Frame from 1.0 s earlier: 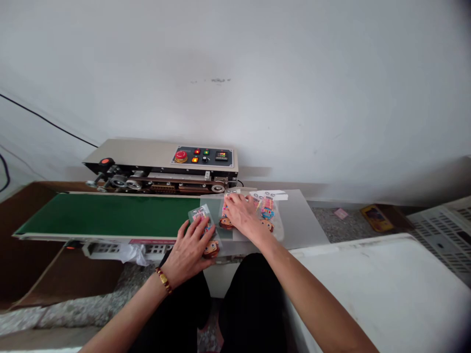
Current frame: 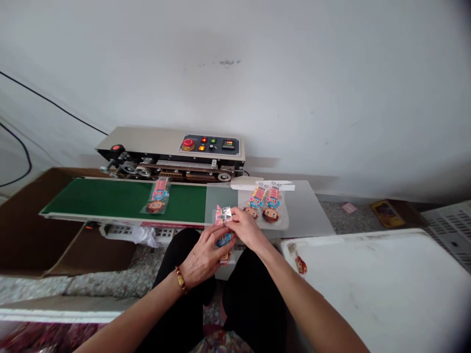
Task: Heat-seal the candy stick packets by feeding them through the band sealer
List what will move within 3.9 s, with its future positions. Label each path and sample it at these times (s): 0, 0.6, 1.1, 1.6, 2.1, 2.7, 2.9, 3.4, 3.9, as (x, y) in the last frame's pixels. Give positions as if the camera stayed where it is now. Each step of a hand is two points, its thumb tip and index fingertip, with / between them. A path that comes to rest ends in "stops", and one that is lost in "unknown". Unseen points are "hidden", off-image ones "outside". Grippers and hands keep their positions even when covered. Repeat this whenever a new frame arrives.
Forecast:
candy stick packet, pink and blue doll print: (224, 233) (224, 224) (230, 208) (226, 207) (237, 201) (222, 202) (200, 199) (143, 194) (143, 194)
candy stick packet, pink and blue doll print: (255, 202) (255, 202) (255, 202) (255, 202) (255, 202) (258, 199) (250, 198) (244, 198) (210, 199)
candy stick packet, pink and blue doll print: (272, 203) (272, 203) (272, 203) (272, 203) (272, 203) (272, 203) (272, 203) (273, 201) (262, 204)
left hand: (225, 255)/(236, 241) (216, 213)/(219, 212) (230, 198)/(229, 194) (231, 197)/(228, 199) (233, 199)/(239, 190) (222, 201)/(224, 193) (205, 197)/(206, 189) (238, 203)/(243, 192) (203, 199)/(206, 189)
right hand: (225, 224)/(222, 218) (237, 209)/(232, 212) (239, 189)/(234, 192) (231, 187)/(234, 191) (242, 187)/(241, 182) (251, 198)/(248, 192) (239, 199)/(235, 193) (263, 200)/(255, 195) (253, 204)/(248, 199)

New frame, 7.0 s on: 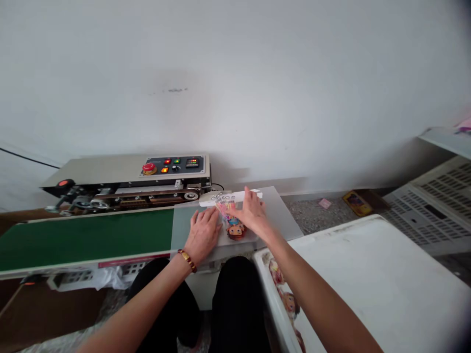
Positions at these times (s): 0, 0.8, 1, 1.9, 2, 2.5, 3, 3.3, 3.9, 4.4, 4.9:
candy stick packet, brown-haired doll print: (224, 214) (203, 212) (196, 216) (131, 219) (131, 219) (131, 219) hidden hidden hidden hidden hidden
candy stick packet, brown-haired doll print: (233, 218) (212, 213) (212, 213) (198, 218) (199, 219) (158, 222) (85, 229) (85, 229) hidden hidden hidden
candy stick packet, brown-haired doll print: (234, 219) (242, 219) (234, 216) (244, 217) (244, 217) (215, 223) (197, 221) (192, 233) (198, 234) (198, 234) (205, 225)
candy stick packet, brown-haired doll print: (235, 220) (238, 217) (230, 214) (230, 214) (230, 214) (230, 214) (226, 215) (226, 217) (231, 212) (231, 212) (228, 216)
left hand: (216, 222)/(220, 211) (219, 217)/(224, 207) (210, 219)/(215, 209) (188, 216)/(194, 208) (201, 218)/(207, 207) (164, 221)/(169, 210) (197, 220)/(203, 207) (190, 231)/(199, 217) (197, 236)/(204, 219) (197, 237)/(205, 220) (203, 226)/(208, 212)
right hand: (228, 207)/(238, 190) (238, 214)/(232, 207) (228, 211)/(224, 204) (202, 215)/(200, 210) (213, 212)/(207, 208) (210, 216)/(205, 212) (235, 217)/(230, 209) (231, 216)/(226, 209) (208, 208)/(202, 212) (209, 208)/(203, 212) (224, 199)/(215, 196)

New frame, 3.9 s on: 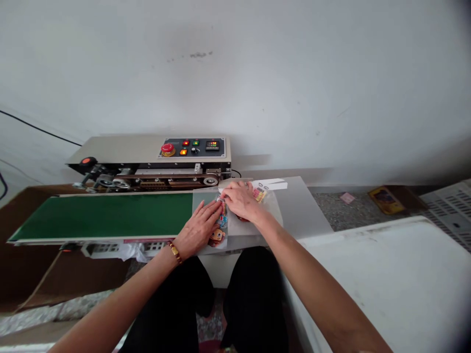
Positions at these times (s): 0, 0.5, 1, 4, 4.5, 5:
candy stick packet, brown-haired doll print: (219, 223) (220, 223) (226, 213) hidden hidden hidden
candy stick packet, red-haired doll print: hidden hidden hidden hidden (394, 348) (264, 209)
candy stick packet, red-haired doll print: hidden hidden hidden hidden outside (307, 228)
candy stick packet, red-haired doll print: hidden hidden hidden hidden outside (271, 217)
candy stick packet, red-haired doll print: hidden hidden hidden hidden (371, 338) (264, 215)
candy stick packet, red-haired doll print: hidden hidden hidden hidden (371, 338) (264, 215)
candy stick packet, red-haired doll print: hidden hidden hidden hidden (364, 335) (265, 215)
left hand: (217, 224)/(225, 207) (218, 224)/(226, 208) (223, 214)/(228, 201) unknown
right hand: (229, 196)/(222, 200) (230, 196)/(223, 199) (246, 188)/(236, 183) outside (371, 328)/(355, 304) (259, 200)/(267, 191)

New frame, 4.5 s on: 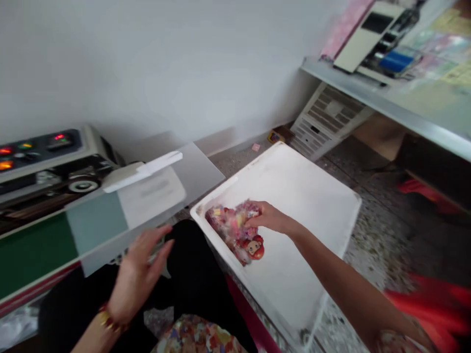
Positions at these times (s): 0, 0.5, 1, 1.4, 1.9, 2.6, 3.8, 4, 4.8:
candy stick packet, red-haired doll print: (244, 231) (147, 188) (119, 199) (98, 210) outside outside hidden hidden hidden
candy stick packet, red-haired doll print: (247, 233) (107, 188) (49, 189) (53, 195) (24, 202) (9, 223) hidden hidden hidden
candy stick packet, red-haired doll print: (247, 233) (156, 192) (139, 190) (141, 194) (130, 196) (126, 198) (15, 239) outside outside
candy stick packet, red-haired doll print: (247, 233) (154, 192) (134, 190) (136, 194) (129, 195) (123, 197) (114, 203) (105, 202) (40, 235)
candy stick packet, red-haired doll print: (247, 233) (165, 192) (156, 190) (158, 194) (148, 194) (148, 195) (138, 200) (141, 200) (121, 205)
candy stick packet, red-haired doll print: (247, 233) (163, 192) (156, 190) (158, 193) (147, 193) (149, 194) (164, 187) stops
left hand: (171, 245)/(173, 229) (139, 192)/(132, 185) (127, 198)/(131, 186) (108, 210)/(114, 198) (77, 218)/(86, 207) (96, 218)/(98, 201) (65, 226)/(70, 213) (118, 206)/(120, 193) (63, 228)/(67, 212)
right hand: (244, 227)/(240, 219) (152, 181)/(162, 170) (150, 180)/(151, 167) (150, 189)/(144, 181) (119, 190)/(117, 187) (141, 195)/(136, 189) (116, 198)/(111, 196) (131, 192)/(120, 187) (114, 203)/(110, 196)

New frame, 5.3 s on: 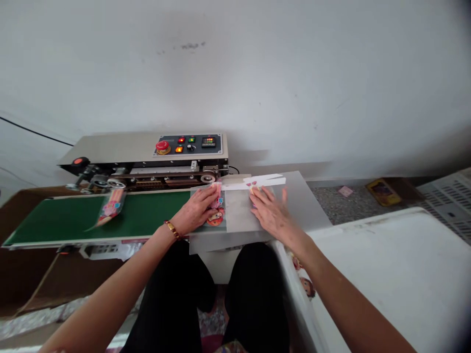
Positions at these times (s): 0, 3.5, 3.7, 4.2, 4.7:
candy stick packet, pink and blue doll print: hidden outside (377, 301) (260, 207) (234, 204)
candy stick packet, brown-haired doll print: hidden (356, 352) (356, 290) (265, 208) (255, 207)
candy stick packet, brown-haired doll print: hidden (356, 351) (355, 289) (265, 208) (256, 207)
bunch of candy stick packets: hidden (355, 351) (355, 289) (266, 210) (256, 208)
left hand: (216, 210)/(222, 194) (212, 264)/(225, 256) (231, 254)/(240, 243) (252, 204)/(245, 186) (237, 204)/(240, 193)
right hand: (255, 206)/(248, 197) (343, 330)/(350, 328) (356, 282)/(357, 270) (249, 191)/(260, 177) (254, 196)/(252, 183)

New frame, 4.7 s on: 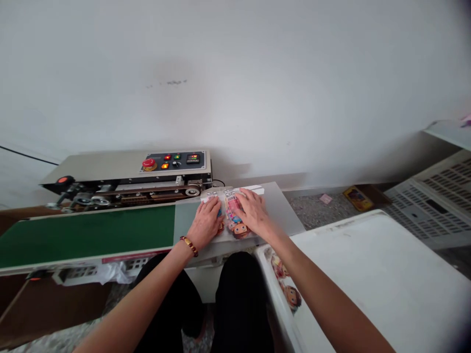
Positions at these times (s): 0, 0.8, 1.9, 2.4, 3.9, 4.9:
candy stick packet, pink and blue doll print: (217, 215) (214, 218) (126, 225) (126, 225) hidden hidden
candy stick packet, brown-haired doll print: (236, 217) (234, 219) (220, 216) (181, 218) hidden hidden
candy stick packet, brown-haired doll print: (237, 217) (237, 220) (234, 214) (224, 215) (213, 221) (206, 218)
left hand: (220, 215)/(223, 204) (215, 220)/(219, 205) (219, 218)/(218, 205) (182, 220)/(188, 206) (216, 220)/(219, 206) (209, 217)/(213, 203)
right hand: (235, 206)/(234, 194) (216, 198)/(210, 201) (231, 203)/(224, 201) (218, 211)/(211, 210) (220, 196)/(212, 199) (236, 197)/(227, 195)

